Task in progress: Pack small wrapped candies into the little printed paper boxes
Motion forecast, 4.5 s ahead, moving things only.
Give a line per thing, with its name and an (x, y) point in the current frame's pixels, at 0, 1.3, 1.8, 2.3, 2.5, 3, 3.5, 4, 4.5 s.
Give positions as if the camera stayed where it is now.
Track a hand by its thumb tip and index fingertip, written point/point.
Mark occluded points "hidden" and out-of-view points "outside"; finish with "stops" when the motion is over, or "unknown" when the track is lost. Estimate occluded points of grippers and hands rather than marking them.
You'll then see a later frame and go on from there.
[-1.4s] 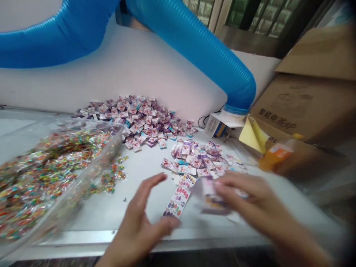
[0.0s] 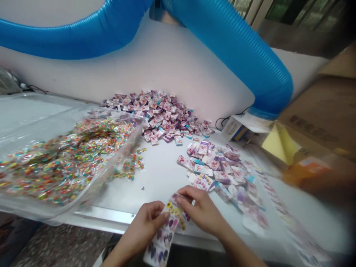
nail sticker sheet: (166, 231) (182, 215) (215, 205) (197, 183) (185, 183) (176, 191) (167, 186) hidden hidden
small printed paper box: hidden hidden (188, 159) (175, 179) (172, 190) (167, 201) (164, 192) (141, 196) (148, 190)
small wrapped candy: hidden hidden hidden hidden hidden hidden hidden (140, 166) (155, 167)
left hand: (174, 212)/(170, 219) (181, 207)/(182, 213) (183, 165)/(189, 157) (173, 177)/(178, 180) (170, 187)/(176, 190) (163, 195)/(165, 201) (161, 199)/(164, 185) (143, 201)/(141, 187) (148, 196)/(148, 184)
right hand: (176, 203)/(174, 206) (190, 210)/(185, 216) (223, 203)/(217, 209) (204, 182)/(201, 186) (191, 180)/(188, 184) (180, 192)/(177, 194) (166, 185)/(168, 183) (140, 169)/(141, 166) (156, 164)/(154, 167)

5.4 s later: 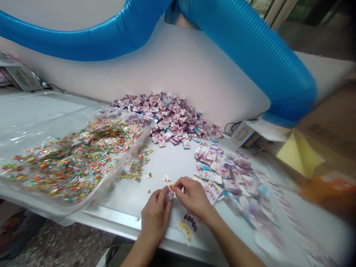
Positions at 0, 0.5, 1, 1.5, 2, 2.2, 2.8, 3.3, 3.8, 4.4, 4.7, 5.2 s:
small printed paper box: (169, 195) (170, 197) (170, 195) (168, 198) (168, 201) (163, 203) (165, 202) (162, 199) (161, 201) (158, 201) (159, 200) hidden
left hand: (168, 201)/(168, 188) (168, 202)/(170, 189) (169, 201)/(170, 190) (168, 201)/(166, 189) (169, 205)/(167, 194) (166, 207)/(164, 197) (165, 199)/(162, 198) (161, 194)/(163, 193) (163, 203)/(163, 195) (162, 202)/(163, 195) (161, 200)/(159, 186) (162, 194)/(158, 188)
right hand: (176, 189)/(174, 191) (175, 192)/(176, 193) (175, 189)/(174, 191) (173, 191)/(174, 192) (172, 194)/(171, 187) (169, 199)/(172, 205) (168, 203)/(165, 199) (168, 198)/(160, 201) (169, 206)/(163, 206) (168, 209)/(159, 198) (171, 208)/(160, 199) (268, 161)/(265, 153)

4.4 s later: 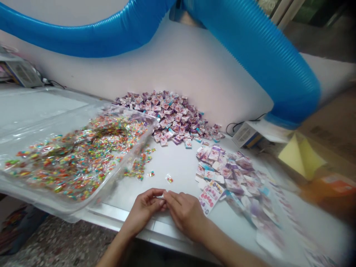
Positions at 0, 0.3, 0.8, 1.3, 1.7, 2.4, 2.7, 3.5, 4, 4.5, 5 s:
nail sticker sheet: hidden hidden hidden hidden (288, 200) (188, 240) (193, 233) (183, 224) (189, 224) (206, 196) (224, 201)
left hand: (166, 200)/(166, 193) (165, 198)/(162, 184) (166, 192)/(161, 187) (168, 193)/(162, 188) (213, 204)/(202, 170) (194, 209)/(187, 218) (185, 211)/(186, 210) (183, 214)/(183, 213) (180, 215)/(183, 217) (192, 172)/(190, 178) (202, 156)/(200, 154)
right hand: (171, 207)/(163, 196) (174, 206)/(163, 197) (272, 162)/(268, 154) unknown

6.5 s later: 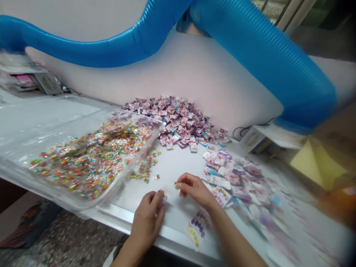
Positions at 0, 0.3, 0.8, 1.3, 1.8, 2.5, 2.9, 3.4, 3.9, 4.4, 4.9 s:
nail sticker sheet: (202, 218) (202, 218) (202, 218) (202, 218) (202, 218) (202, 218) (202, 218) (202, 218) (202, 218) (202, 218) (213, 209)
small printed paper box: (162, 200) (171, 200) (173, 200) (172, 201) (171, 203) (171, 202) (169, 205) (168, 204) (163, 203) (177, 141) hidden
small wrapped candy: (177, 185) (174, 195) hidden hidden hidden hidden hidden hidden hidden hidden hidden
left hand: (160, 206)/(165, 192) (167, 206)/(172, 193) (169, 206)/(174, 192) (170, 206)/(172, 194) (170, 208)/(170, 196) (171, 210)/(168, 198) (168, 205)/(168, 203) (167, 203)/(165, 199) (166, 201)/(165, 198) (162, 196)/(160, 190) (206, 209)/(208, 196)
right hand: (177, 186)/(174, 187) (178, 195)/(172, 197) (179, 193)/(178, 194) (177, 192)/(176, 185) (174, 197)/(176, 198) (176, 203)/(174, 200) (173, 205)/(167, 201) (172, 204)/(163, 203) (172, 215)/(164, 201) (198, 167)/(194, 157) (223, 213)/(218, 206)

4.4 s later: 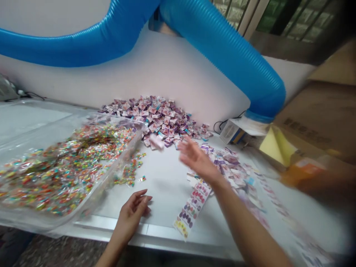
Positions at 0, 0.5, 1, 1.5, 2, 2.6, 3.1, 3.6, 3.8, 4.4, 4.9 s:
nail sticker sheet: (192, 208) (201, 201) (201, 205) (197, 226) (203, 211) (192, 217) (200, 218) (200, 210) (213, 205) (226, 197) (214, 190)
small printed paper box: hidden hidden hidden hidden hidden hidden hidden (196, 179) (196, 179) (196, 183) (187, 193)
left hand: (148, 198)/(147, 193) (192, 203)/(194, 190) (189, 209)/(190, 202) (186, 219)/(189, 212) (198, 214)/(193, 213) (190, 210)/(189, 212) (192, 220)/(191, 210) (190, 209)/(186, 219) (196, 189)/(190, 199) (201, 187)/(189, 181) (182, 199)/(180, 199)
right hand: (179, 164)/(175, 155) (206, 203)/(202, 198) (197, 217)/(190, 214) (196, 222)/(191, 216) (201, 206)/(196, 211) (192, 217)/(190, 220) (193, 212)/(190, 212) (197, 212)/(190, 212) (211, 205)/(208, 212) (223, 200)/(219, 206) (210, 192)/(207, 196)

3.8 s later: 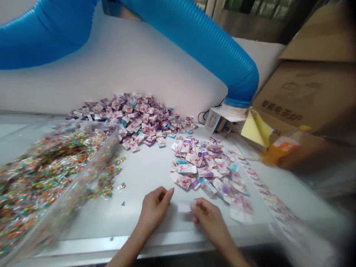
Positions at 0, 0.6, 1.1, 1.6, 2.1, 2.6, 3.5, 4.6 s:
nail sticker sheet: (186, 208) (199, 196) (184, 192) (157, 200) hidden hidden hidden hidden
small printed paper box: (176, 178) (179, 181) (168, 195) (153, 204) (108, 215) (128, 210) (143, 209) (136, 209)
small wrapped candy: (121, 186) (121, 186) (121, 186) (121, 186) (122, 190) (135, 200) hidden hidden
left hand: (175, 190)/(171, 201) (184, 185)/(172, 180) (164, 202)/(163, 202) (149, 213)/(154, 199) (112, 224)/(110, 211) (131, 215)/(129, 202) (146, 214)/(141, 203) (139, 207)/(137, 207)
right hand: (191, 204)/(190, 211) (203, 196)/(201, 202) (189, 190)/(188, 195) (161, 201)/(160, 190) (120, 190)/(121, 187) (139, 200)/(137, 201) (151, 202)/(149, 196) (142, 205)/(136, 208)

